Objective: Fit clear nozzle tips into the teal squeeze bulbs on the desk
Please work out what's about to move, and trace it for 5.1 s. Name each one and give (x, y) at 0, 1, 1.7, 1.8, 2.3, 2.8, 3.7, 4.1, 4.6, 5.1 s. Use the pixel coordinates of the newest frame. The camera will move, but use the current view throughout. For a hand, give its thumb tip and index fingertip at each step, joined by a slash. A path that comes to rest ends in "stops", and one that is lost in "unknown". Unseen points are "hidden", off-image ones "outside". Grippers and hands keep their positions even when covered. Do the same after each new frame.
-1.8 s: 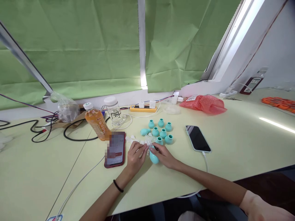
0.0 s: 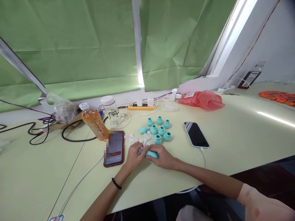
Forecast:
teal squeeze bulb: (153, 154) (169, 132) (176, 131) stops
clear nozzle tip: hidden (159, 154) (159, 154) (158, 153) (154, 152) (150, 150) (153, 151) (153, 153) (152, 154) (146, 150)
left hand: (146, 146)/(142, 154) (138, 133)/(138, 128) (141, 147)/(143, 143) (142, 147)/(145, 144) (142, 148)/(143, 149) (146, 152)/(147, 152) (150, 157)/(153, 152) (150, 158)/(152, 153) (151, 155)/(151, 152) (144, 151)/(143, 152)
right hand: (147, 157)/(147, 157) (168, 132)/(167, 128) (173, 134)/(172, 128) (162, 150)/(160, 146) (149, 154)/(149, 151) (152, 153)/(150, 150) (153, 155)/(153, 151) (153, 156)/(153, 152) (153, 159)/(152, 154) (158, 141)/(160, 133)

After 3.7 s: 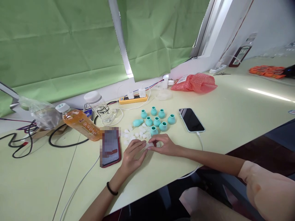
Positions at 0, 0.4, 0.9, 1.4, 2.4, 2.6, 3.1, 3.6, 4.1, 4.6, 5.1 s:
teal squeeze bulb: (154, 131) (154, 131) (154, 131) (154, 131) (156, 147) (155, 147) (156, 146) (155, 146) (161, 136) (160, 137) (157, 142)
clear nozzle tip: (149, 145) (150, 147) (148, 148) (142, 145) (145, 147) (145, 148) (146, 148) (145, 146) (154, 132) (150, 135) (148, 139)
left hand: (147, 151)/(149, 146) (147, 153)/(149, 147) (147, 150)/(147, 147) (140, 147)/(138, 148) (145, 150)/(146, 147) (146, 152)/(147, 148) (148, 154)/(149, 148) (142, 152)/(142, 140) (140, 142)/(141, 135) (141, 131)/(142, 129) (141, 139)/(142, 137)
right hand: (149, 150)/(149, 145) (149, 150)/(150, 146) (150, 153)/(149, 149) (153, 133)/(155, 125) (154, 148)/(151, 145) (154, 148)/(150, 145) (152, 153)/(150, 148) (150, 151)/(149, 145) (153, 139)/(153, 134) (153, 140)/(153, 135) (151, 145)/(149, 139)

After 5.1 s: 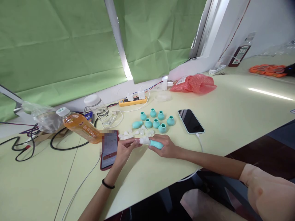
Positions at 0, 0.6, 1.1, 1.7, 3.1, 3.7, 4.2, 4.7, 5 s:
teal squeeze bulb: (156, 144) (156, 145) (155, 143) (126, 120) stops
clear nozzle tip: (146, 141) (147, 143) (145, 140) (123, 114) stops
left hand: (140, 142)/(141, 139) (140, 144)/(143, 142) (142, 142)/(144, 141) (124, 112)/(123, 111) (143, 143)/(144, 142) (145, 145)/(147, 144) (144, 149)/(148, 143) (146, 151)/(150, 144) (147, 152)/(150, 143)

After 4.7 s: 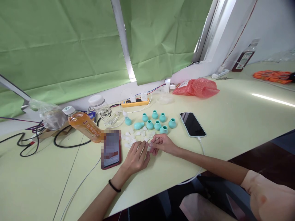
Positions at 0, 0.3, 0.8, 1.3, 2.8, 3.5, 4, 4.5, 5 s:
teal squeeze bulb: (164, 130) (164, 130) (164, 130) (163, 131) (157, 147) (160, 150) (158, 145) (160, 139) (159, 144)
clear nozzle tip: (150, 145) (150, 145) (148, 147) (141, 143) (147, 147) (152, 151) (147, 144) (151, 138) (149, 142)
left hand: (147, 152)/(151, 145) (148, 153)/(151, 144) (147, 148)/(149, 142) (143, 142)/(144, 139) (149, 150)/(149, 145) (148, 156)/(155, 151) (144, 152)/(145, 140) (144, 143)/(146, 140) (144, 144)/(145, 139)
right hand: (151, 147)/(152, 146) (151, 146)/(153, 144) (151, 151)/(149, 144) (163, 133)/(162, 124) (157, 147)/(155, 144) (162, 154)/(161, 154) (153, 151)/(150, 145) (154, 143)/(152, 139) (152, 146)/(149, 141)

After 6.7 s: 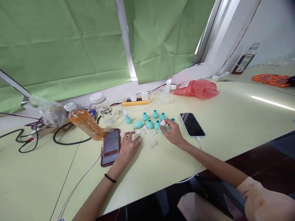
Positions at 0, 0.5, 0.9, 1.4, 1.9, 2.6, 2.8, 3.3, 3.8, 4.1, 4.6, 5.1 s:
teal squeeze bulb: (165, 127) (165, 129) (152, 135) stops
clear nozzle tip: (153, 145) (153, 145) hidden hidden hidden (154, 144) (153, 144) (149, 144) (148, 144) (147, 145) (147, 146) (143, 140)
left hand: (139, 142)/(141, 137) (138, 143)/(140, 142) (138, 143)/(138, 143) (141, 142)/(141, 142) (141, 143)/(143, 144) (141, 143)/(144, 143) (141, 143)/(143, 142) (145, 144)/(146, 143) (145, 146)/(148, 140) (146, 150)/(149, 141) (147, 151)/(150, 144) (143, 146)/(142, 139)
right hand: (162, 126)/(162, 124) (161, 127)/(162, 119) (152, 150)/(148, 148) (150, 149)/(146, 143) (154, 146)/(150, 143) (154, 146)/(150, 143) (152, 147)/(150, 145) (151, 147)/(148, 143) (150, 145)/(146, 143) (150, 144)/(147, 144) (150, 145)/(147, 146) (155, 132)/(156, 120)

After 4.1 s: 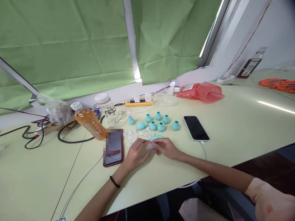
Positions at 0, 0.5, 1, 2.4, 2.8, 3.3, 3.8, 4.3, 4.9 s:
teal squeeze bulb: (157, 138) (157, 138) (157, 138) (157, 138) (157, 138) (157, 138) (157, 138) (157, 153) (168, 128)
teal squeeze bulb: (161, 126) (161, 126) (161, 126) (160, 142) (160, 145) (161, 146) (161, 143) (177, 134) (182, 129)
clear nozzle tip: (150, 146) (150, 148) (147, 141) (149, 142) (152, 145) (155, 149) (150, 142) (175, 128) (181, 124)
left hand: (149, 151)/(152, 142) (150, 152)/(153, 146) (146, 147)/(145, 140) (147, 147)/(147, 138) (150, 150)/(153, 142) (150, 155)/(157, 146) (151, 152)/(151, 138) (155, 150)/(156, 137) (167, 132)/(166, 121)
right hand: (153, 146)/(150, 145) (153, 146)/(150, 148) (159, 134)/(160, 121) (157, 146)/(152, 138) (158, 145)/(154, 142) (159, 150)/(155, 149) (155, 146)/(155, 143) (168, 131)/(170, 132) (174, 127)/(174, 127)

